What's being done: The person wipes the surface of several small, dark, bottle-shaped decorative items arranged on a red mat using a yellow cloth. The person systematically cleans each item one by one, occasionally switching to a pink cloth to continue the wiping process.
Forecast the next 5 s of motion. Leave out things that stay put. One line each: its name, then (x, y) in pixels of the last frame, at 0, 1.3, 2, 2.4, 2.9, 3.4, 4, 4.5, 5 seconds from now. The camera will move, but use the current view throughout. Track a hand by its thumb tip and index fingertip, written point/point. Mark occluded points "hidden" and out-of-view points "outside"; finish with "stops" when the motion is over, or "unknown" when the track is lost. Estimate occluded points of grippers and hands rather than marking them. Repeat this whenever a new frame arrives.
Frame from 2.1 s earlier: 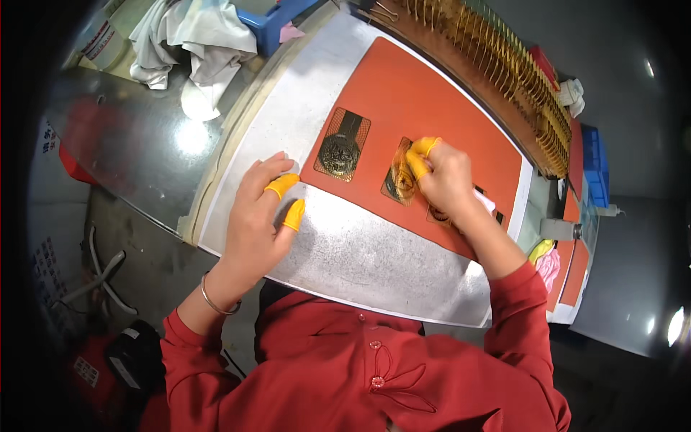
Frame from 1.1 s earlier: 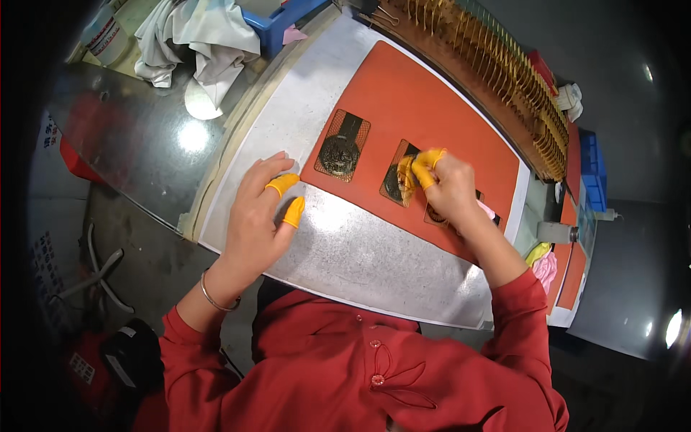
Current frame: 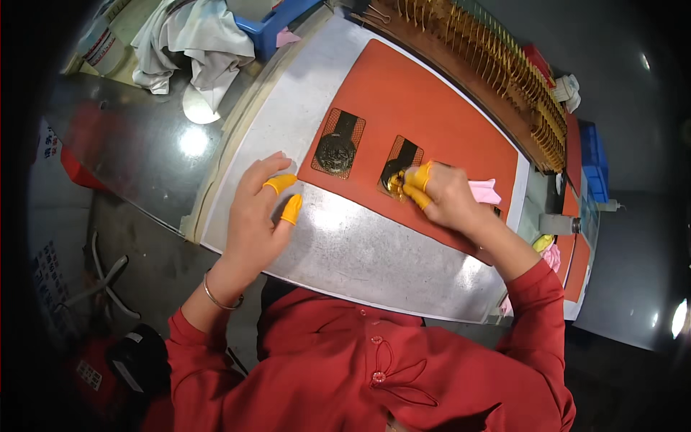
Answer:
pink cloth wiping pad: (482, 192) (413, 135) (489, 262) (545, 268) (577, 227) (582, 231) (446, 174) (436, 174) (492, 236)
left hand: (285, 201)/(294, 181) (288, 201)/(291, 183) (372, 198)/(406, 134) (373, 203)/(405, 139) (414, 218)/(445, 162) (412, 214)/(445, 160) (314, 253)/(319, 215) (297, 246)/(305, 217) (294, 246)/(304, 219)
right hand: (413, 185)/(413, 180) (405, 147)/(409, 143) (509, 234)/(502, 232) (568, 251)/(563, 251) (578, 227)/(580, 226) (583, 228)/(586, 226) (444, 181)/(448, 176) (437, 180)/(439, 174) (425, 215)/(426, 209)

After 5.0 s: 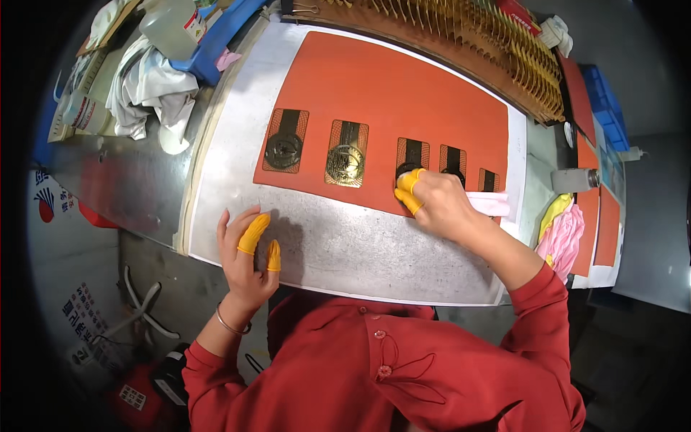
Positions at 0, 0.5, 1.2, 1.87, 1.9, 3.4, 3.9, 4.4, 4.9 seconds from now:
pink cloth wiping pad: (486, 203) (489, 191) (487, 205) (496, 184) (493, 190) (496, 184) (495, 177) (496, 177) (496, 199)
right hand: (403, 193)/(404, 186) (403, 171)/(404, 164) (405, 184)/(409, 180) (415, 169)/(415, 163) (414, 179)/(414, 174) (420, 169)/(416, 167) (417, 162)/(419, 159) (414, 160)/(415, 153) (420, 188)/(420, 182)

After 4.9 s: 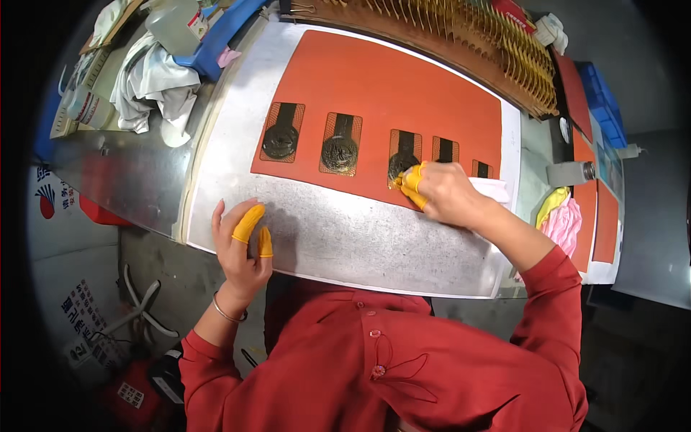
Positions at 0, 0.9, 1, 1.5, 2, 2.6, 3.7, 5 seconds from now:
pink cloth wiping pad: (488, 190) (423, 221) (419, 210) (406, 187) (423, 147) (416, 151) (395, 176) (432, 252)
left hand: (260, 234)/(261, 210) (398, 197)/(396, 196) (389, 192)/(386, 191) (357, 147)/(352, 153) (392, 153)/(395, 154) (403, 130)/(407, 111) (371, 149)/(382, 154) (417, 263)/(419, 268)
right hand: (413, 180)/(413, 174) (432, 174)/(421, 174) (418, 166)/(409, 167) (404, 120)/(398, 137) (429, 110)/(420, 114) (431, 130)/(423, 136) (425, 156)/(418, 166) (441, 262)/(418, 219)

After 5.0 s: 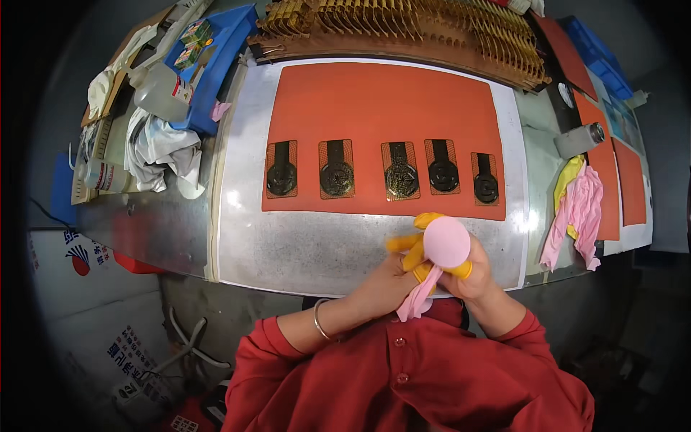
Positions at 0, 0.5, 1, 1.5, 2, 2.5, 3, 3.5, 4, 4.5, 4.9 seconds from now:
pink cloth wiping pad: (441, 254) (480, 306) (399, 264) (418, 268) (562, 227) (604, 136) (607, 139) (409, 149) (409, 146) (411, 149) (406, 143)
left hand: (430, 266)/(435, 271) (429, 304)/(441, 269) (396, 218)/(415, 241) (410, 247)/(420, 264) (398, 244)/(400, 219) (385, 206)/(379, 177) (383, 200)/(375, 171) (296, 245)/(286, 226) (270, 256)/(265, 241) stops
right hand: (446, 264)/(419, 225) (425, 286)/(414, 287) (407, 259)/(406, 249) (416, 256)/(414, 237) (570, 171)/(568, 165) (603, 132)/(602, 126) (607, 126)/(607, 121) (409, 153)/(414, 146) (404, 146)/(408, 142) (404, 152)/(407, 147) (404, 137)/(406, 130)

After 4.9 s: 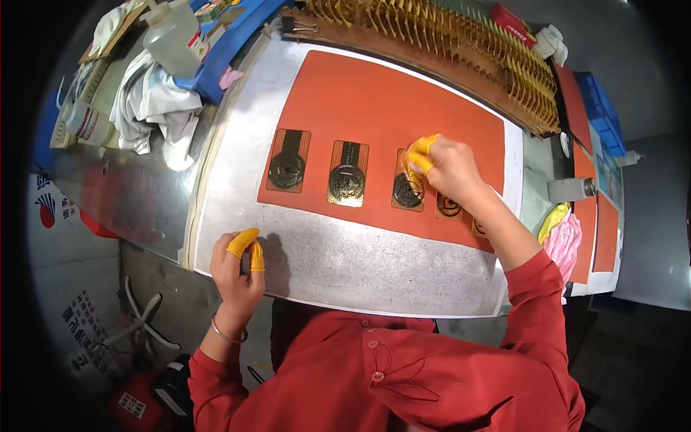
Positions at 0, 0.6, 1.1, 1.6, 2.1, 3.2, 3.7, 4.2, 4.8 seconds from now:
pink cloth wiping pad: (417, 160) (421, 174) (415, 191) (423, 179) (425, 185) (416, 167) (490, 208) (423, 168) (419, 182)
right hand: (417, 154)/(419, 147) (417, 184)/(419, 178) (417, 202)/(418, 197) (421, 195)/(422, 189) (429, 189)/(428, 184) (412, 158)/(417, 155) (413, 203)/(414, 196) (417, 177)/(419, 168) (414, 191)/(416, 184)

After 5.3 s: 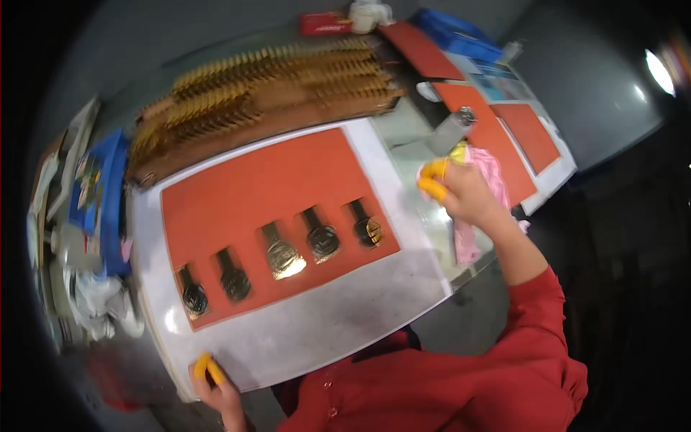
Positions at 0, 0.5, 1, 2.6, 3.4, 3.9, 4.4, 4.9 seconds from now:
pink cloth wiping pad: (434, 186) (475, 110) (484, 114) (355, 209) (420, 262) (492, 171) (477, 112) (476, 111)
gold plate with dark bottle design: (281, 249) (281, 249) (281, 249) (281, 249) (283, 248) (274, 261) (262, 244) hidden
left hand: (209, 362)/(207, 356) (203, 360)/(200, 354) (212, 354)/(208, 348) (220, 364)/(212, 355) (293, 287)/(266, 226) (287, 287)/(263, 225) (329, 261)/(312, 206) (322, 260)/(313, 206)
right hand: (427, 185)/(430, 179) (475, 114)/(479, 113) (480, 110)/(484, 107) (285, 251)/(284, 245) (405, 255)/(406, 253) (484, 157)/(485, 154) (473, 111)/(475, 107) (473, 108)/(475, 105)

